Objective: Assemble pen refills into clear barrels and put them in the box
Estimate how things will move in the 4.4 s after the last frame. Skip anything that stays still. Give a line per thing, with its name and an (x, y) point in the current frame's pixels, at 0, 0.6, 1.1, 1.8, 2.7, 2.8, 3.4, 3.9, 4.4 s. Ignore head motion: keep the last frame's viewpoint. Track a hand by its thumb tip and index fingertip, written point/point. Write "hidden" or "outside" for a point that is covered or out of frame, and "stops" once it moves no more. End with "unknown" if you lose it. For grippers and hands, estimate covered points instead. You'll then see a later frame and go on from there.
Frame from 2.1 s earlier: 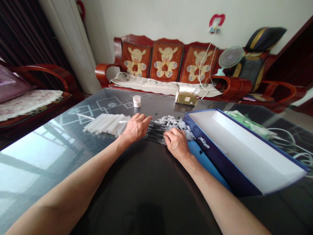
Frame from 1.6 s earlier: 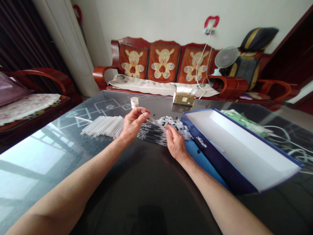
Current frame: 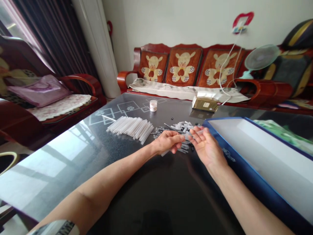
clear pen barrel: (172, 145) (114, 123) hidden hidden hidden hidden hidden hidden hidden
clear pen barrel: hidden hidden hidden hidden (234, 147) (234, 147) (224, 120) (176, 139) (167, 136)
left hand: (187, 135)/(183, 142) (131, 114)/(131, 115) unknown
right hand: (204, 127)/(199, 129) (171, 150)/(166, 146) (172, 149)/(167, 144) (211, 150)/(207, 144) (234, 154)/(239, 155) (235, 153)/(240, 155) (231, 134)/(231, 140) (170, 146)/(169, 148) (191, 141)/(187, 140)

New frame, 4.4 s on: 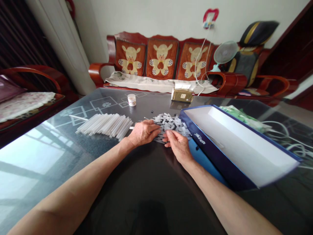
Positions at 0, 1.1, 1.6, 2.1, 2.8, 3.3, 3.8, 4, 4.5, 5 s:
clear pen barrel: (145, 130) (147, 132) (147, 131) (147, 132) (145, 132) (144, 129) (145, 130) (140, 126) (128, 116) (134, 112)
left hand: (160, 130)/(159, 130) (161, 133)/(160, 132) (162, 134)/(160, 133) (161, 133)/(159, 133) (161, 133)/(159, 133) (159, 131)/(160, 130) (160, 134)/(161, 134) (160, 132)/(159, 131) (144, 120)/(147, 118) (144, 113)/(148, 110)
right hand: (167, 131)/(165, 131) (163, 134)/(164, 131) (164, 133)/(164, 132) (165, 131)/(163, 135) (164, 133)/(165, 133) (184, 140)/(181, 140) (164, 134)/(161, 134) (166, 133)/(163, 133) (164, 135)/(162, 137) (157, 141)/(155, 140)

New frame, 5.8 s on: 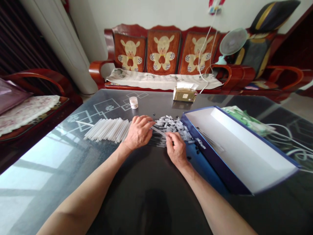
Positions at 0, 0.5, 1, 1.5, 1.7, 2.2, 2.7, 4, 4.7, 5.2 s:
clear pen barrel: (156, 130) (161, 138) (162, 153) (135, 122) (113, 118) hidden hidden hidden hidden hidden
clear pen barrel: hidden hidden hidden hidden hidden hidden hidden (163, 139) (149, 140) (146, 139)
left hand: (154, 130)/(156, 125) (166, 139)/(162, 141) (171, 137)/(169, 149) (142, 121)/(141, 123) (120, 116)/(119, 119) (142, 125)/(143, 122) (146, 129)/(149, 125) (163, 146)/(166, 134) (162, 140)/(162, 136) (162, 140)/(160, 138)
right hand: (168, 137)/(165, 135) (169, 134)/(167, 134) (173, 131)/(169, 135) (169, 137)/(169, 135) (168, 137)/(168, 135) (165, 139)/(163, 135) (182, 143)/(179, 140) (163, 138)/(176, 125) (166, 136)/(166, 139) (163, 140)/(164, 136)

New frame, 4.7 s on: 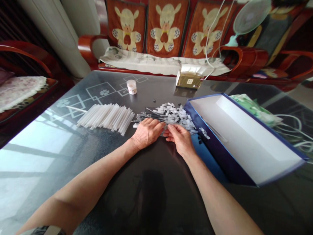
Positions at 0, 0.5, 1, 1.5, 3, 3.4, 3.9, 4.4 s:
clear pen barrel: (149, 129) (146, 128) (146, 128) (145, 127) (143, 124) (148, 119) (134, 117) (131, 111)
left hand: (163, 129)/(164, 125) (163, 129)/(161, 127) (163, 130)/(161, 128) (163, 130)/(161, 128) (158, 123)/(159, 119) (160, 125)/(163, 122) (156, 123)/(154, 121) (147, 115)/(150, 109)
right hand: (168, 125)/(168, 128) (165, 129)/(165, 125) (165, 128)/(166, 127) (168, 127)/(167, 129) (161, 131)/(160, 131) (169, 129)/(167, 123) (171, 126)/(172, 122) (170, 126)/(168, 124)

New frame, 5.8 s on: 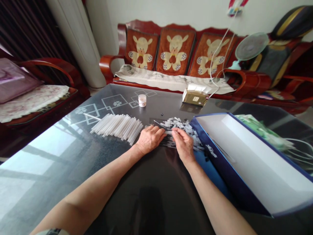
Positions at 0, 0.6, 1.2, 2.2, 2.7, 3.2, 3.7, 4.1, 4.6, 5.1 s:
clear pen barrel: (162, 132) (164, 135) (167, 134) (162, 146) (128, 118) (124, 122) hidden hidden hidden hidden
pile of black pen refills: (162, 135) (162, 135) (162, 135) (162, 135) (162, 135) (162, 135) (162, 135) (162, 135) (163, 131) (163, 129)
left hand: (166, 135)/(163, 133) (167, 134)/(161, 135) (169, 134)/(166, 141) (172, 133)/(172, 142) (132, 115)/(131, 118) (135, 116)/(134, 116) (152, 121)/(152, 120) (155, 123)/(155, 122) (163, 132)/(163, 124) (162, 129)/(163, 125)
right hand: (174, 131)/(172, 129) (171, 129)/(170, 130) (174, 129)/(173, 128) (184, 123)/(182, 125) (178, 132)/(176, 128) (179, 130)/(178, 126) (183, 127)/(181, 125) (177, 130)/(176, 125) (164, 144)/(164, 133) (163, 139)/(164, 130)

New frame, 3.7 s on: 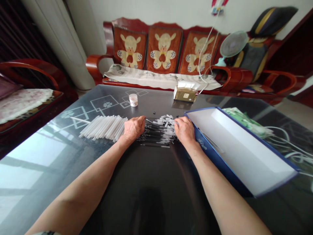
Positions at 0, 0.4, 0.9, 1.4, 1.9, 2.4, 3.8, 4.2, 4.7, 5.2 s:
clear pen barrel: hidden hidden hidden hidden hidden hidden (199, 121) (160, 126) (147, 127) (147, 127)
pile of black pen refills: (153, 133) (153, 133) (154, 128) (155, 126) (156, 126) (163, 129) (159, 128) stops
left hand: (144, 120)/(144, 119) (147, 122)/(147, 120) (155, 130)/(156, 122) (155, 127)/(156, 123) (157, 124)/(157, 121) (160, 126)/(160, 122) (160, 131)/(161, 125) (156, 126)/(159, 122) (160, 127)/(159, 124) (160, 127)/(157, 127)
right hand: (175, 124)/(173, 122) (169, 127)/(168, 122) (157, 142)/(157, 131) (156, 137)/(156, 128) (157, 135)/(157, 126) (170, 137)/(170, 129) (199, 111)/(205, 98) (167, 122)/(166, 121) (164, 123)/(162, 126) (163, 125)/(163, 124)

